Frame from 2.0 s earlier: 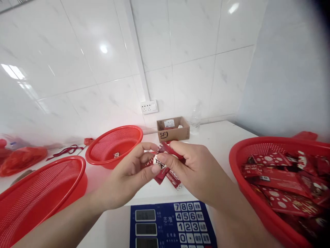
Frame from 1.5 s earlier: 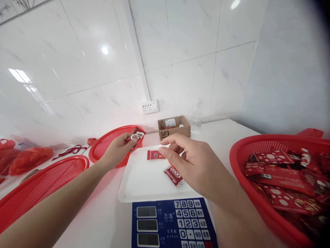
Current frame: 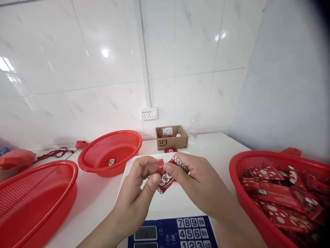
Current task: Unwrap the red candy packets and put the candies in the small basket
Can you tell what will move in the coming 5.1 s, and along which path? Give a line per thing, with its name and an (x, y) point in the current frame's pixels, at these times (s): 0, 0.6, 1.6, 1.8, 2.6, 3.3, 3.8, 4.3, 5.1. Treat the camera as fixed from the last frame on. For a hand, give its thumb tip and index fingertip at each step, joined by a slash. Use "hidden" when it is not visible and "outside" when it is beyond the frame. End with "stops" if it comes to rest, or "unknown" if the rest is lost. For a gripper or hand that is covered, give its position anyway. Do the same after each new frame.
dark red candy packet with dotted ends: (168, 176) (99, 169) (97, 171) (102, 171) (101, 176) (112, 183) (122, 178) (127, 182) (125, 180)
left hand: (158, 174)/(161, 169) (136, 181)/(144, 199) (135, 179)/(143, 189) (137, 176)/(141, 180) (136, 181)/(137, 173) (148, 191)/(135, 174) (148, 182)/(150, 188) (156, 186)/(157, 187) (148, 183)/(150, 188)
right hand: (163, 160)/(176, 179) (138, 179)/(138, 191) (140, 173)/(139, 191) (143, 173)/(140, 178) (148, 182)/(143, 183) (142, 180)/(146, 185) (151, 168)/(151, 172) (153, 168)/(154, 180) (154, 170)/(157, 181)

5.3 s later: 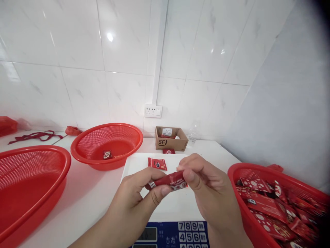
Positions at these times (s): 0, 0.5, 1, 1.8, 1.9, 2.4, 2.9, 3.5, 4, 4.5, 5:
dark red candy packet with dotted ends: (169, 182) hidden hidden (119, 145) stops
orange-red candy packet with gold lettering: (185, 183) (185, 183) (176, 179) (164, 176) (165, 177) (164, 179) (162, 180) (164, 179) (164, 181) stops
left hand: (171, 183)/(173, 189) (124, 137)/(113, 135) (134, 142)/(120, 132) (161, 171)/(161, 187) (165, 175)/(167, 191) (163, 176)/(164, 191) (166, 181)/(166, 187) (165, 179)/(169, 183) (165, 182)/(165, 186) (162, 182)/(159, 190) (164, 183)/(158, 192)
right hand: (183, 167)/(180, 179) (179, 160)/(174, 154) (179, 179)/(174, 173) (163, 177)/(169, 195) (164, 178)/(175, 199) (163, 182)/(172, 198) (172, 180)/(166, 189) (171, 181)/(167, 185) (172, 182)/(168, 189) (169, 184)/(166, 191) (169, 185)/(166, 192)

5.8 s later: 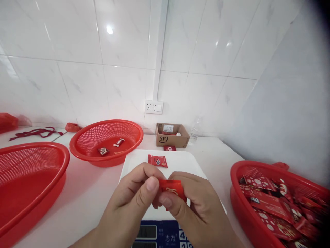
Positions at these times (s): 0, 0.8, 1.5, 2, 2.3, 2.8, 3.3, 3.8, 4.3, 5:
orange-red candy packet with gold lettering: (171, 189) (169, 179) (164, 200) (174, 175) (182, 183) (179, 179) (163, 179) (165, 184) (165, 181) (150, 180)
left hand: (155, 175)/(162, 187) (160, 174)/(154, 187) (168, 194)/(149, 221) (168, 181)/(180, 186) (175, 186)/(190, 192) (170, 183)/(183, 186) (163, 184)/(175, 191) (161, 191)/(167, 211) (165, 188)/(169, 209) (167, 185)/(161, 215)
right hand: (157, 188)/(170, 214) (166, 177)/(175, 199) (146, 222)/(175, 220) (165, 181)/(160, 168) (170, 188)/(153, 172) (168, 181)/(155, 170) (168, 184)/(168, 197) (169, 192)/(176, 203) (168, 192)/(169, 200) (153, 198)/(157, 213)

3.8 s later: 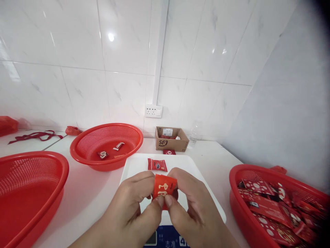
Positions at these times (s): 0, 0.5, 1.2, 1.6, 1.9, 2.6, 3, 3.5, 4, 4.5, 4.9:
orange-red candy packet with gold lettering: (164, 187) (164, 184) (151, 184) (151, 183) (156, 183) (156, 194) (149, 181) (151, 180) (159, 182) (152, 170) (105, 137)
left hand: (161, 194)/(167, 213) (165, 191)/(169, 212) (166, 188)/(161, 218) (166, 187)/(163, 213) (165, 180)/(168, 197) (168, 187)/(154, 199) (173, 187)/(155, 193) (165, 176)/(160, 185) (160, 172)/(156, 187) (153, 163)/(153, 176) (113, 138)/(110, 139)
right hand: (169, 195)/(175, 206) (167, 195)/(169, 203) (154, 201)/(157, 216) (158, 196)/(167, 210) (166, 193)/(173, 207) (159, 197)/(163, 211) (160, 188)/(171, 207) (163, 189)/(168, 205) (157, 186)/(171, 203) (165, 177)/(165, 190) (206, 165)/(202, 179)

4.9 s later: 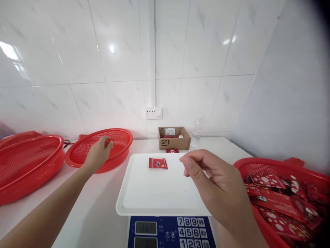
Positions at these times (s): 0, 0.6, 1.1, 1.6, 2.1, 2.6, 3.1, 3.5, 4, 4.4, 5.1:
red candy packet with black character: (158, 163) (161, 163) (164, 164) (173, 178) (155, 178) (148, 185) (154, 179) (151, 177) (155, 176) (149, 182) (149, 177)
left hand: (115, 142)/(114, 142) (157, 162)/(157, 156) (163, 165)/(157, 160) (172, 186)/(165, 166) (163, 185)/(164, 180) (158, 189)/(162, 184) (149, 181)/(150, 161) (155, 182)/(146, 163) (159, 181)/(156, 171) (155, 182)/(144, 164) (156, 177)/(158, 176)
right hand: (183, 157)/(182, 170) (198, 156)/(196, 171) (188, 157)/(184, 166) (174, 172)/(182, 188) (163, 177)/(164, 177) (163, 190)/(166, 189) (169, 199)/(166, 189) (163, 177)/(162, 176) (160, 178)/(168, 186) (154, 192)/(166, 193) (155, 187)/(158, 182)

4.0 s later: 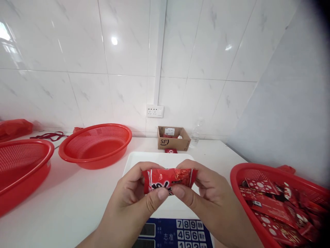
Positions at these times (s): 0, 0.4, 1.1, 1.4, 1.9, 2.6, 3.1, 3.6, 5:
red candy packet with black character: (170, 180) (165, 186) (162, 181) (160, 181) (156, 178) hidden hidden hidden hidden
handful of red candy packets: hidden hidden hidden hidden hidden hidden hidden (320, 245) (324, 231)
left hand: (169, 185)/(165, 173) (166, 186)/(152, 165) (165, 180)/(166, 178) (166, 180)/(163, 182) (164, 177)/(167, 174) (126, 145)/(121, 134) (149, 162)/(146, 141) (145, 167)/(145, 146) (151, 171)/(152, 154)
right hand: (169, 180)/(176, 190) (163, 196)/(175, 196) (164, 190)/(166, 185) (164, 185)/(165, 187) (158, 182)/(163, 191) (158, 189)/(151, 181) (276, 220)/(261, 206) outside/(278, 244) (309, 222)/(314, 224)

